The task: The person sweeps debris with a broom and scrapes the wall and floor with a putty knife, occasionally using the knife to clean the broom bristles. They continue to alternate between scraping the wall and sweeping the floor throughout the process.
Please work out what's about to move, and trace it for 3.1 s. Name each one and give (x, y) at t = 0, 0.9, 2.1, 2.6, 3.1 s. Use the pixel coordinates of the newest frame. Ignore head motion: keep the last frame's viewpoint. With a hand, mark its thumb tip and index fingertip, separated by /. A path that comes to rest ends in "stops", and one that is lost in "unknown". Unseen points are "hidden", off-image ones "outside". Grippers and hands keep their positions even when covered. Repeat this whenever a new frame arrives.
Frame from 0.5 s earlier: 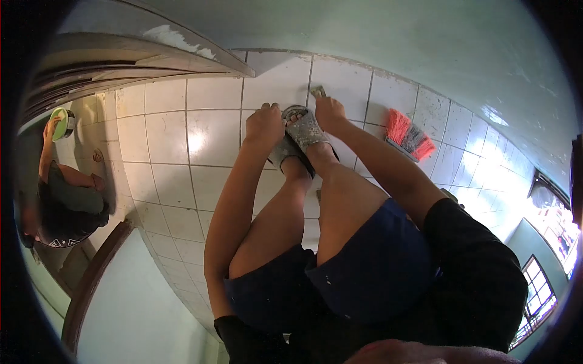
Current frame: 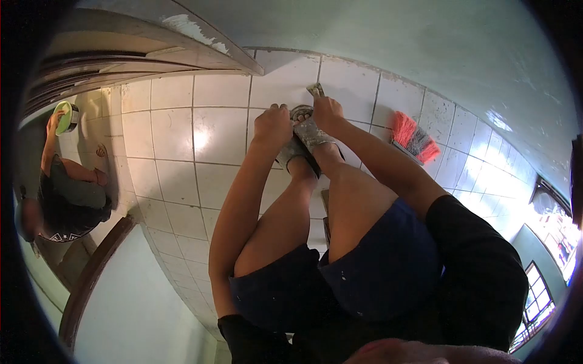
putty knife: (315, 91) (311, 62) (320, 67) (377, 126) (412, 144)
left hand: (289, 122)/(280, 115) (288, 124)/(278, 116) (286, 124)/(276, 115) (320, 118)/(302, 102) (480, 97)/(467, 72)
right hand: (319, 108)/(319, 106) (313, 75)/(313, 75) (322, 80)/(321, 76) (378, 138)/(376, 133) (410, 159)/(407, 151)

